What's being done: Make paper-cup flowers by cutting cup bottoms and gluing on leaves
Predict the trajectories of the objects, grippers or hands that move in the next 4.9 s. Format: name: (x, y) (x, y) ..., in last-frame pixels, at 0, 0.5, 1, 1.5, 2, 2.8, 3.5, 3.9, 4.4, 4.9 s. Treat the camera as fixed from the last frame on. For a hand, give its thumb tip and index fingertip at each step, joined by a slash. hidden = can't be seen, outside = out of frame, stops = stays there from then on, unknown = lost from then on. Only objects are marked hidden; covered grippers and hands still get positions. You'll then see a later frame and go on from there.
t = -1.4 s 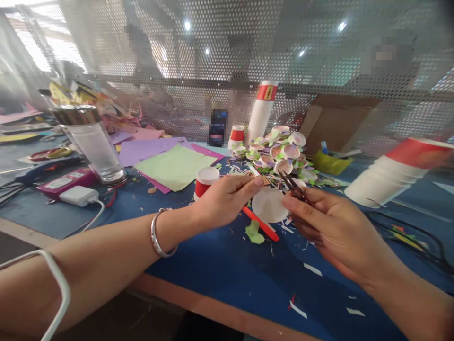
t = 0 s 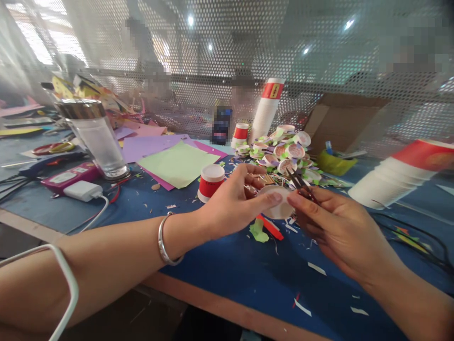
white paper cup bottom: (277, 203) (280, 195) (273, 198) (274, 197) (286, 208) (272, 191) (274, 191) (277, 193) (275, 201) (272, 191)
small dark thread snips: (299, 185) (310, 180) (301, 184) (302, 185) (312, 183) (305, 192) (297, 196) stops
left hand: (287, 197)/(268, 175) (263, 177)/(258, 145) (282, 205)/(280, 181) (291, 202)/(272, 182) (288, 186)/(291, 192) (271, 174)/(283, 174) (278, 175)/(287, 177) (280, 178)/(289, 179) (283, 186)/(288, 189) (277, 175)/(283, 181)
right hand: (287, 193)/(288, 203) (291, 191)/(299, 200) (290, 192)/(289, 198) (291, 192)/(289, 201) (297, 193)/(294, 202) (304, 192)/(302, 207) (295, 197)/(300, 217) (298, 199)/(301, 217) (293, 201)/(300, 220) (292, 204)/(304, 220)

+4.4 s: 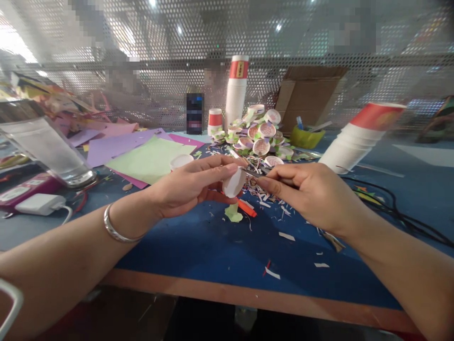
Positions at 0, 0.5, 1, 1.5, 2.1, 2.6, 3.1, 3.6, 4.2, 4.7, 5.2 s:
white paper cup bottom: (235, 182) (232, 173) (232, 170) (233, 172) (232, 181) (240, 196) (240, 203) stops
left hand: (239, 166)/(247, 168) (233, 156)/(242, 161) (234, 153)/(240, 158) (234, 154)/(245, 159) (230, 162)/(241, 168) (251, 185)/(246, 185) (251, 194)/(241, 198) (251, 194)/(241, 203) (260, 196)/(247, 202) (250, 196)/(241, 202) (253, 200)/(246, 204)
right hand: (252, 179)/(264, 196) (250, 182)/(266, 196) (252, 178)/(266, 195) (251, 180)/(263, 195) (253, 174)/(259, 182) (243, 183)/(251, 189) (239, 191)/(250, 195) (240, 195)/(249, 196) (246, 187)/(256, 197) (243, 196)/(250, 197) (246, 191)/(255, 195)

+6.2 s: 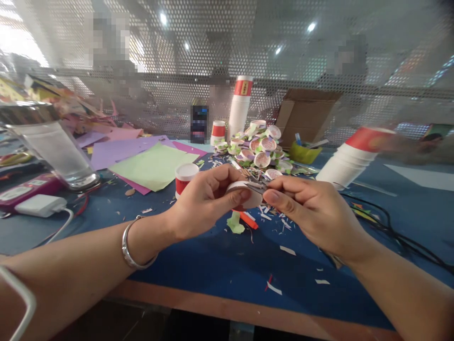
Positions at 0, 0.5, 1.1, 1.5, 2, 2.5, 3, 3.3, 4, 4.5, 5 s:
white paper cup bottom: (245, 194) (247, 200) (246, 199) (241, 194) (255, 192) (249, 184) (242, 178) (242, 178) (241, 180) (243, 183) (252, 198)
small dark thread snips: (261, 189) (271, 194) (272, 179) (263, 188) (274, 179) (271, 180) (266, 185) (266, 187) (266, 190) (273, 176) (271, 183)
left hand: (255, 192)/(245, 191) (265, 199)/(243, 201) (260, 197)/(252, 191) (256, 200)/(246, 179) (268, 232)/(256, 175) (260, 205)/(252, 172) (249, 199)/(256, 163) (248, 198)/(258, 164) (248, 199)/(256, 169) (251, 202)/(245, 169) (261, 222)/(253, 183)
right hand: (259, 197)/(271, 211) (260, 201)/(267, 213) (269, 181)/(278, 204) (256, 193)/(262, 204) (257, 192)/(262, 194) (268, 180)/(264, 199) (266, 182)/(265, 206) (262, 185)/(264, 207) (262, 189)/(272, 213) (277, 172)/(273, 194) (259, 194)/(261, 189)

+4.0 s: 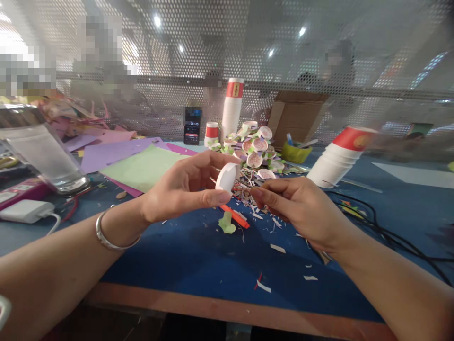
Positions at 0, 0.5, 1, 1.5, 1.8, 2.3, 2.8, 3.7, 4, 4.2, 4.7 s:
white paper cup bottom: (227, 180) (231, 184) (240, 198) (241, 203) (238, 205) (232, 191) (231, 191) (235, 198) (235, 202) (236, 204) (223, 240)
small dark thread snips: (253, 189) (259, 176) (258, 183) (259, 175) (256, 179) (255, 182) (253, 180) (251, 185) (257, 187) (261, 185) (274, 182)
left hand: (233, 199)/(242, 169) (237, 202)/(232, 169) (247, 221)/(240, 183) (247, 201)/(245, 190) (244, 194)/(246, 194) (231, 179)/(230, 184) (227, 174)/(226, 178) (232, 185)/(234, 186) (234, 183)/(235, 187) (235, 181)/(235, 188) (232, 205)/(220, 219)
right hand: (248, 189)/(260, 212) (262, 172)/(261, 193) (247, 194)/(249, 188) (250, 190)/(256, 195) (248, 192)/(253, 198) (246, 190)/(252, 191) (248, 186)/(251, 193) (246, 190)/(261, 208) (248, 189)/(265, 208) (251, 187)/(271, 209) (255, 186)/(272, 199)

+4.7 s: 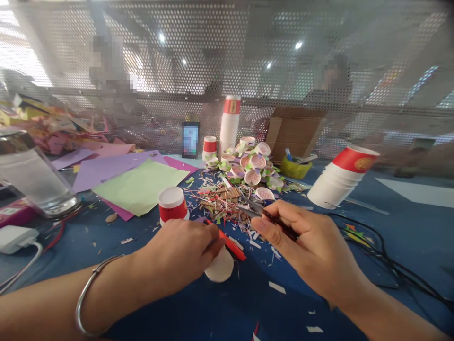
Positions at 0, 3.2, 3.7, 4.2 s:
small dark thread snips: (270, 219) hidden (260, 218) (253, 217)
left hand: (225, 239)/(212, 255) (194, 157)/(184, 142) (181, 138)/(176, 135) (207, 143)/(206, 155)

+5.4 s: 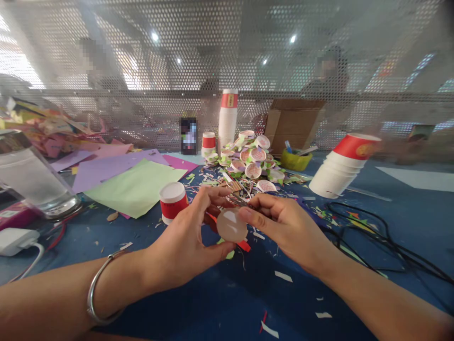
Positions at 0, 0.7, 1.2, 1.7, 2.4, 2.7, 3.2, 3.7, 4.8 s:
white paper cup bottom: (232, 225) (237, 220) (232, 219) (229, 214) (231, 216) (232, 217) (234, 219) (189, 157) (208, 235)
small dark thread snips: (246, 202) (257, 202) (254, 205) (250, 203) (243, 202) (243, 204) (250, 202) (247, 204) (252, 225)
left hand: (237, 244)/(234, 194) (246, 253)/(234, 193) (244, 242)/(233, 208) (243, 235)/(225, 200) (246, 241)/(221, 203) (247, 243)/(221, 203) (249, 245)/(225, 205) (179, 145)/(202, 170) (209, 247)/(214, 227)
right hand: (236, 213)/(245, 222) (241, 205)/(245, 213) (240, 208)/(243, 215) (238, 213)/(245, 217) (238, 211)/(250, 226) (237, 210)/(251, 228) (245, 200)/(261, 230) (240, 203)/(256, 224) (246, 226)/(257, 230)

